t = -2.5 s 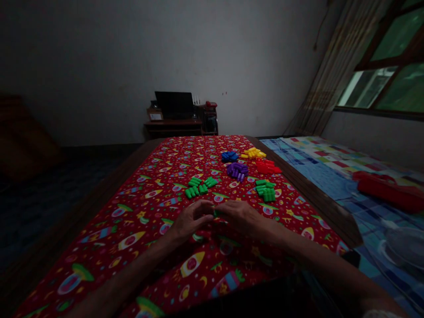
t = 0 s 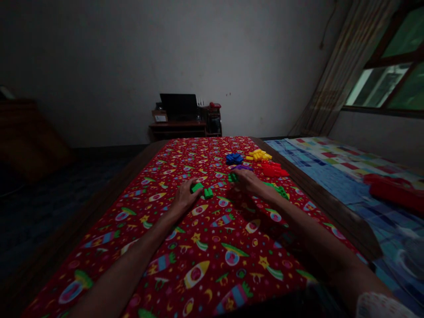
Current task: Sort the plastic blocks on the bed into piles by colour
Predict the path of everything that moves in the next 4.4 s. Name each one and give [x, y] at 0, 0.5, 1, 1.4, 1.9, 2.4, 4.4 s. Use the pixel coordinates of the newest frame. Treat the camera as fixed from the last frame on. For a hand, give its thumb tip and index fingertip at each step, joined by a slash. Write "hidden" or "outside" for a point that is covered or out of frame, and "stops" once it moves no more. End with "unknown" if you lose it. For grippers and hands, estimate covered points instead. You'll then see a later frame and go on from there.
green plastic block: [233, 178] [270, 187] [282, 187] hidden hidden hidden hidden
green plastic block: [197, 187] [256, 194] [274, 187] hidden hidden hidden hidden
small green plastic block: [208, 193] [208, 193] [208, 193] [217, 195] [227, 197] [259, 197] [258, 200]
left hand: [201, 188]/[199, 180] [259, 199]/[259, 187] [278, 192]/[282, 178] [237, 181]/[240, 175] [230, 197]/[225, 188] [221, 191]/[221, 192] [137, 190]/[135, 187]
right hand: [233, 185]/[232, 179] [271, 181]/[276, 184] [280, 172]/[280, 180] [286, 169]/[283, 178] [234, 204]/[227, 197] [264, 190]/[263, 195] [301, 167]/[294, 171]

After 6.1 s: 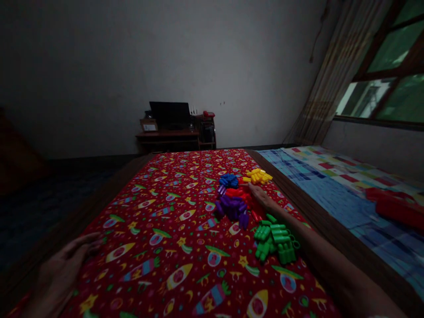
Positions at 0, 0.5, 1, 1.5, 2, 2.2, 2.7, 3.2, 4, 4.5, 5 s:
pile of red blocks: [242, 196] [240, 201] [240, 201] [240, 201] [246, 205] [221, 202] hidden hidden hidden hidden hidden
pile of yellow blocks: [258, 177] [252, 177] [220, 184] [190, 216] [190, 216] [190, 216] hidden hidden hidden hidden hidden
pile of blue blocks: [229, 181] [229, 181] [207, 192] [175, 227] [175, 227] [175, 227] hidden hidden hidden hidden hidden
pile of purple blocks: [233, 209] [233, 209] [233, 209] [233, 209] [221, 233] [213, 238] hidden hidden hidden hidden hidden
pile of green blocks: [276, 240] [276, 240] [276, 240] [276, 240] [261, 240] [239, 235] [221, 226] hidden hidden hidden hidden
heap of mixed-colour blocks: hidden hidden hidden hidden hidden hidden [184, 226] [178, 228] [165, 230] [166, 229] [158, 241]
right hand: [250, 181]/[241, 187] [257, 162]/[250, 169] [216, 170]/[212, 181] [241, 177]/[232, 183] [261, 198]/[252, 195] [231, 190]/[224, 192] [240, 215]/[235, 207] [195, 216]/[197, 201] [186, 196]/[187, 198] [171, 186]/[172, 187] [150, 197]/[144, 198]

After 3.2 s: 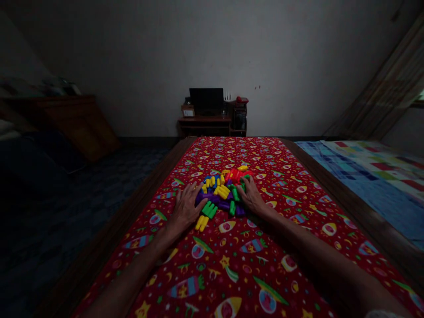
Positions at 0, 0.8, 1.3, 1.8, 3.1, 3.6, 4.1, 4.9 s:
heap of mixed-colour blocks: [222, 194] [211, 195] [210, 195] [209, 200] [206, 195] [204, 202] [206, 202] [210, 200]
left hand: [204, 197]/[202, 184] [211, 203]/[208, 181] [194, 166]/[192, 160] [207, 166]/[208, 164] [200, 174]/[195, 158] [195, 163]/[198, 161] [210, 164]/[213, 164] [192, 254]/[188, 204]
right hand: [236, 188]/[236, 177] [226, 172]/[225, 175] [216, 163]/[214, 163] [207, 166]/[199, 168] [218, 166]/[213, 159] unknown

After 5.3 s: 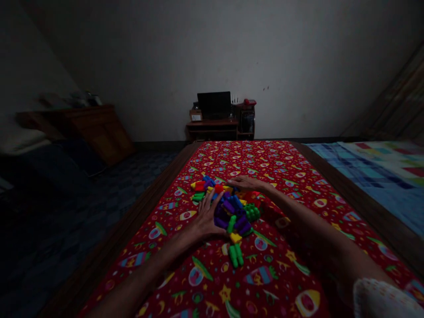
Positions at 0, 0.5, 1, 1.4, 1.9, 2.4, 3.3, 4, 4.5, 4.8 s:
heap of mixed-colour blocks: [225, 208] [245, 207] [259, 219] [260, 209] [256, 200] [251, 202] [253, 205] [250, 208] stops
yellow plastic block: hidden hidden hidden hidden hidden hidden hidden [290, 172] [311, 169] [311, 168]
left hand: [229, 235]/[223, 193] [201, 176]/[201, 169] [245, 182]/[249, 179] [293, 291]/[311, 277] [265, 233]/[279, 224] [229, 242]/[226, 202] [239, 172]/[240, 175] [215, 174]/[219, 177] stops
right hand: [227, 183]/[229, 191] [284, 178]/[271, 182] [273, 190]/[266, 186] [279, 192]/[274, 193] [279, 192]/[275, 193] [292, 235]/[287, 200] [269, 172]/[258, 171] [293, 174]/[289, 179] [312, 171]/[316, 167] [265, 188]/[266, 190]

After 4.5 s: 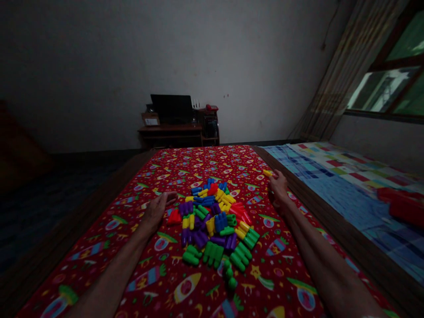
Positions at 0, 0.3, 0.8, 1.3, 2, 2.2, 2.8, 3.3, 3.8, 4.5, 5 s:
yellow plastic block: [229, 200] [226, 199] [250, 185] [253, 183] [262, 178] stops
yellow plastic block: [225, 207] [225, 207] [225, 207] [225, 207] [237, 187] [258, 175] [251, 173] stops
yellow plastic block: hidden hidden hidden [235, 204] [235, 204] [235, 204] [235, 204] [242, 190] [248, 179] [257, 177] [263, 176]
right hand: [269, 174]/[272, 170] [228, 199]/[230, 201] [249, 184]/[248, 184] [254, 175]/[252, 176] [240, 183]/[242, 189] [262, 169]/[261, 171] [237, 201]/[236, 203] [236, 215]/[236, 214] [248, 177]/[252, 185] [249, 174]/[245, 175] [226, 199]/[221, 193]

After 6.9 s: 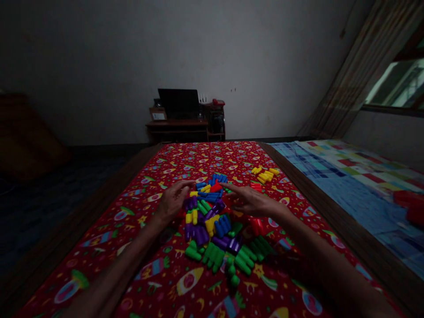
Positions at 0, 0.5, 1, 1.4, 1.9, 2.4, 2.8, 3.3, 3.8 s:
yellow plastic block: [237, 212] [225, 201] [263, 176] hidden hidden hidden hidden hidden hidden
yellow plastic block: [211, 225] [211, 225] [211, 225] [218, 220] [246, 170] hidden hidden hidden hidden
yellow plastic block: [191, 217] hidden hidden hidden [193, 215] [193, 206] [200, 195] [202, 191] [217, 194]
purple plastic block: hidden hidden hidden hidden hidden [202, 215] [211, 196] [217, 192] [219, 228]
left hand: [190, 188]/[195, 185] [211, 198]/[213, 196] [205, 200]/[208, 198] [215, 221]/[212, 218] [194, 211]/[190, 211] [195, 212]/[194, 208] [207, 198]/[203, 197] [202, 191]/[201, 190] [209, 195]/[210, 185]
right hand: [232, 208]/[218, 185] [223, 209]/[217, 201] [264, 170]/[261, 161] [248, 173]/[243, 171] [247, 172]/[252, 180] [248, 173]/[243, 173] [211, 206]/[213, 211] [215, 196]/[211, 192] [221, 191]/[222, 199]

